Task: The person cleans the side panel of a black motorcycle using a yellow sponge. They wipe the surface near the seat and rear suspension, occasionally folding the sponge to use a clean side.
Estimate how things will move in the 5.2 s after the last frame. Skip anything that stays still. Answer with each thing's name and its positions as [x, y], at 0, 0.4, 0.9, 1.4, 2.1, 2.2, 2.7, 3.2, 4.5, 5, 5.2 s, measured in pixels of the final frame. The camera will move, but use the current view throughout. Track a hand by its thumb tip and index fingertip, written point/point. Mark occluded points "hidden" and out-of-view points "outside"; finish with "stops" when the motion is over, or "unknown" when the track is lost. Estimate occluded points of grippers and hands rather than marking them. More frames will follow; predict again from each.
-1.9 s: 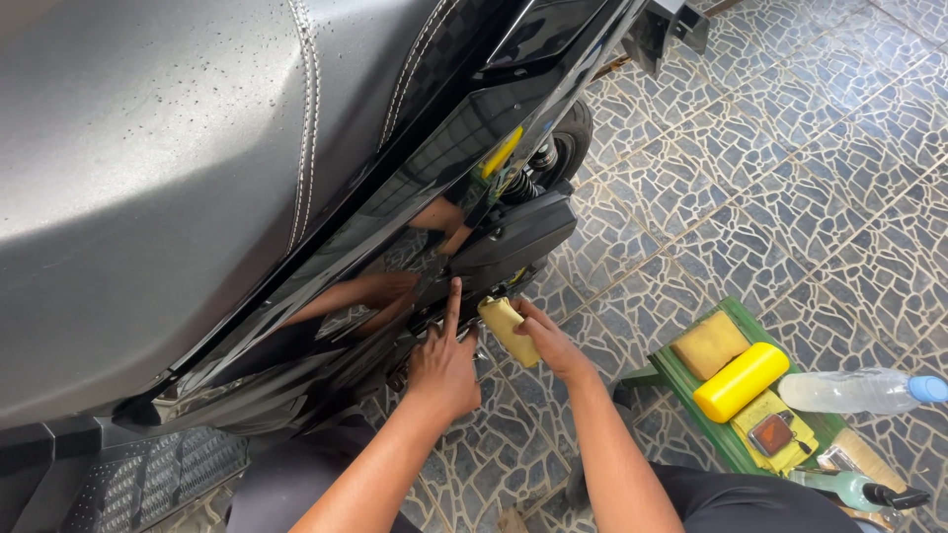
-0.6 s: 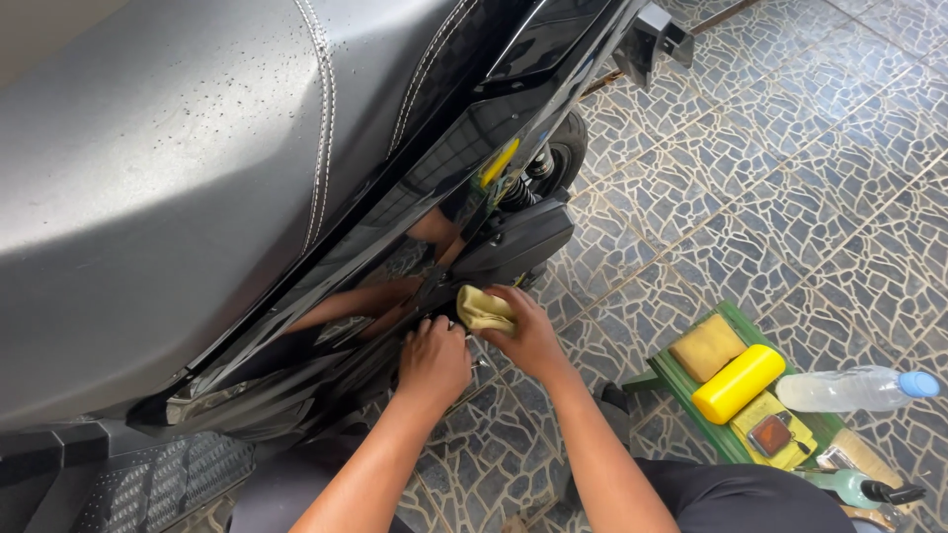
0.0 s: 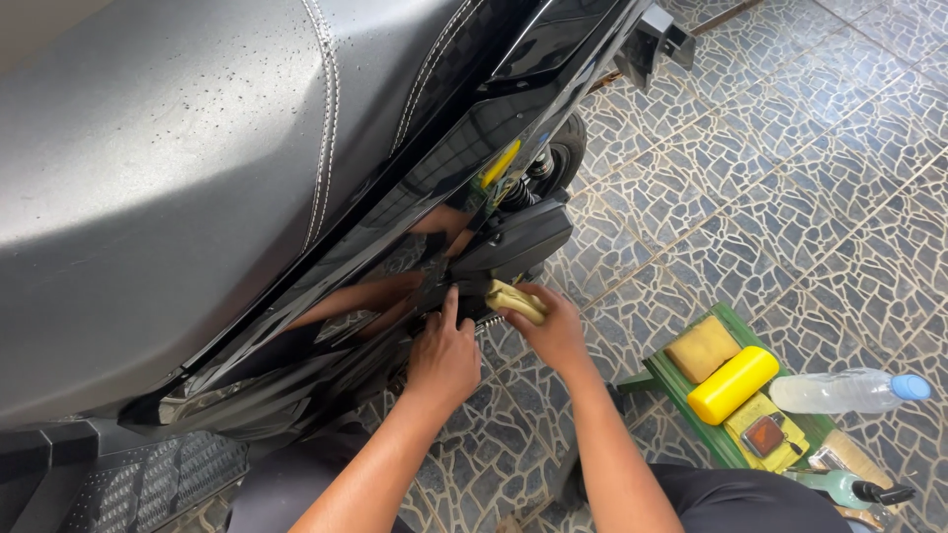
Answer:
yellow sponge cloth: [515, 302] [539, 304] [521, 306] [477, 312] [517, 363] [526, 377] [535, 373] [533, 357] [532, 414] [549, 414] [546, 415]
left hand: [470, 343]/[463, 329] [484, 371]/[478, 351] [478, 360]/[482, 334] [466, 342]/[460, 341] [484, 312]/[491, 328] [502, 320]/[498, 344] [497, 314]/[506, 354] [528, 357]/[522, 350] [514, 415]/[519, 392] [507, 407]/[518, 406] [504, 420]/[519, 406]
right hand: [501, 314]/[512, 287] [526, 315]/[535, 294] [509, 324]/[520, 296] [470, 319]/[485, 303] [498, 338]/[514, 360] [513, 351]/[527, 374] [543, 346]/[538, 363] [514, 400]/[543, 324] [546, 444]/[532, 381] [560, 445]/[559, 409] [559, 438]/[559, 410]

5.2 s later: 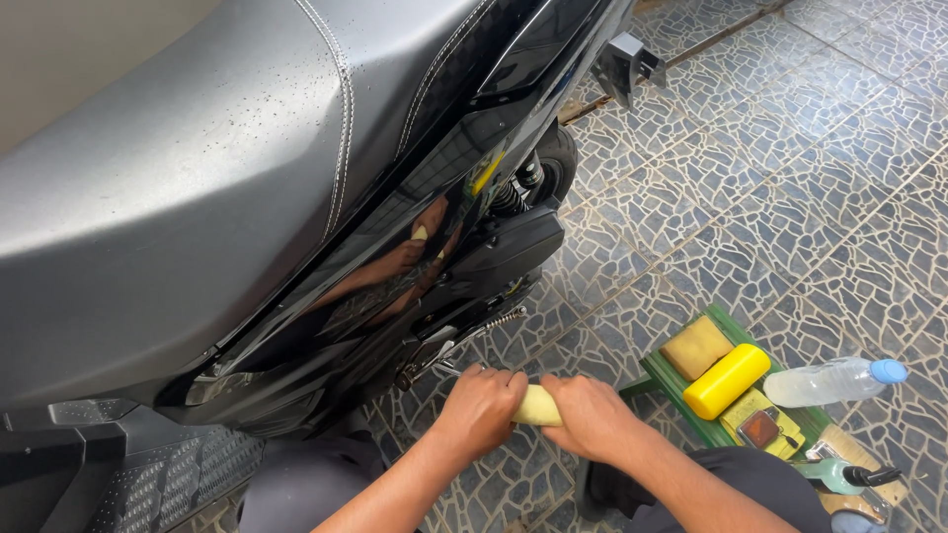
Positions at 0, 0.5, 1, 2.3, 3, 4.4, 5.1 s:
yellow sponge cloth: [536, 406] [536, 419] [539, 414] [520, 407] [512, 393] [536, 441] [510, 410]
left hand: [498, 413]/[511, 398] [516, 434]/[523, 412] [510, 429]/[514, 402] [502, 388]/[503, 392] [512, 405]/[504, 409] [545, 400]/[530, 409] [497, 400]/[496, 400]
right hand: [549, 426]/[549, 400] [550, 439]/[553, 419] [532, 446]/[539, 413] [508, 430]/[522, 430] [524, 382]/[524, 379] [533, 461]/[544, 467] [516, 423]/[521, 420]

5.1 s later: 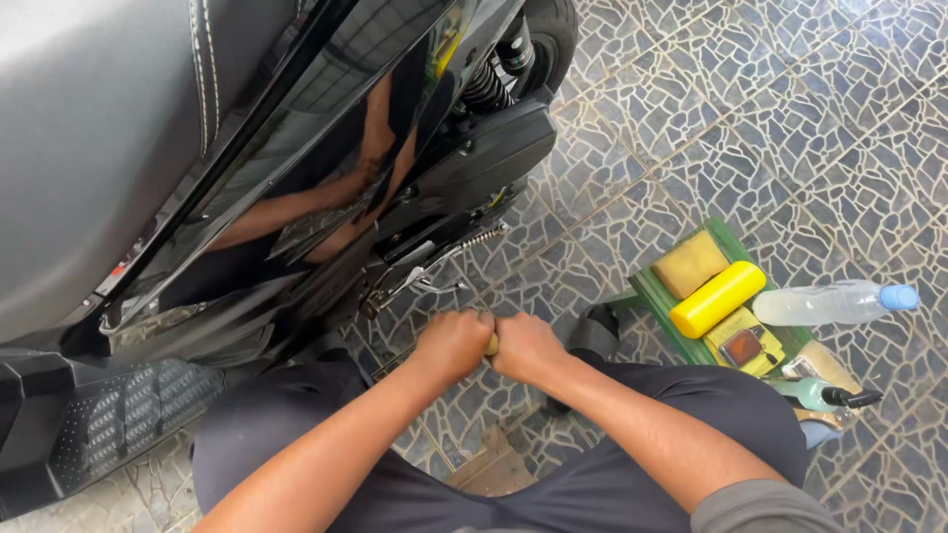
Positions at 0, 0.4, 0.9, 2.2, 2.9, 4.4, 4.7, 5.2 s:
yellow sponge cloth: [490, 343] [490, 331] [492, 329] [500, 357] [501, 349] [449, 236] [411, 252] [437, 244]
left hand: [477, 334]/[476, 333] [486, 337]/[480, 345] [505, 347]/[498, 349] [493, 376]/[489, 355] [500, 378]/[497, 344] [442, 347]/[423, 327] [435, 355]/[418, 357] [429, 346]/[411, 288]
right hand: [497, 357]/[502, 354] [502, 324]/[503, 318] [501, 319]/[506, 317] [508, 376]/[500, 332] [513, 380]/[499, 324] [436, 235]/[458, 223] [422, 264]/[417, 245] [434, 249]/[443, 228]

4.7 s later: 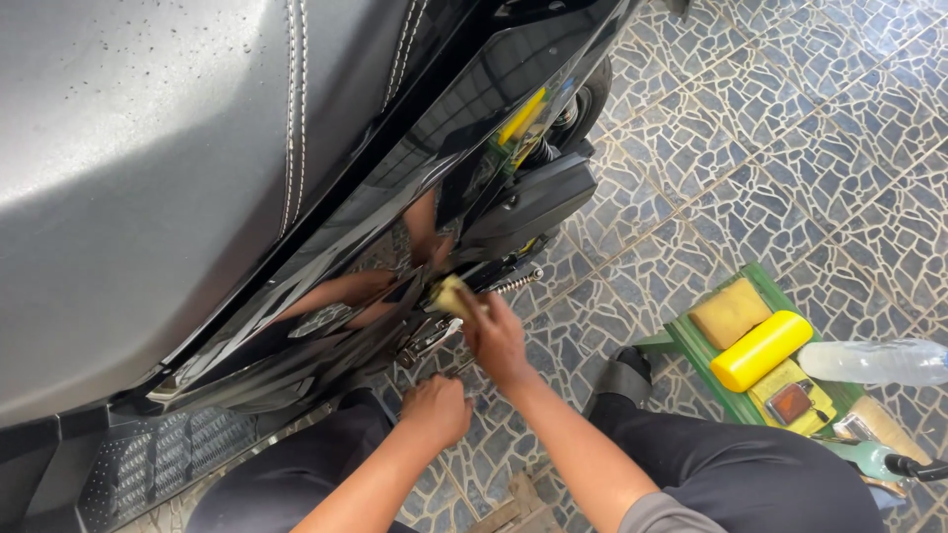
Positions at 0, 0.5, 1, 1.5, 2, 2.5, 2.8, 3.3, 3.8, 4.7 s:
yellow sponge cloth: [452, 296] [477, 288] [473, 306] [450, 320] [447, 343] [494, 283] [528, 258] [551, 250] [550, 243] [546, 254]
left hand: [472, 401]/[453, 401] [466, 390]/[449, 331] [476, 387]/[455, 348] [466, 394]/[454, 345] [473, 402]/[456, 366] [486, 379]/[475, 346] [477, 357]/[477, 306] [463, 353]/[467, 295] [488, 347]/[497, 289] [487, 359]/[482, 302]
right hand: [462, 308]/[459, 290] [474, 293]/[484, 272] [475, 302]/[471, 297] [457, 336]/[452, 312] [439, 355]/[447, 336] [488, 289]/[504, 267] [523, 254]/[538, 247] [540, 249]/[560, 234] [554, 251]/[554, 232] [541, 254]/[547, 242]

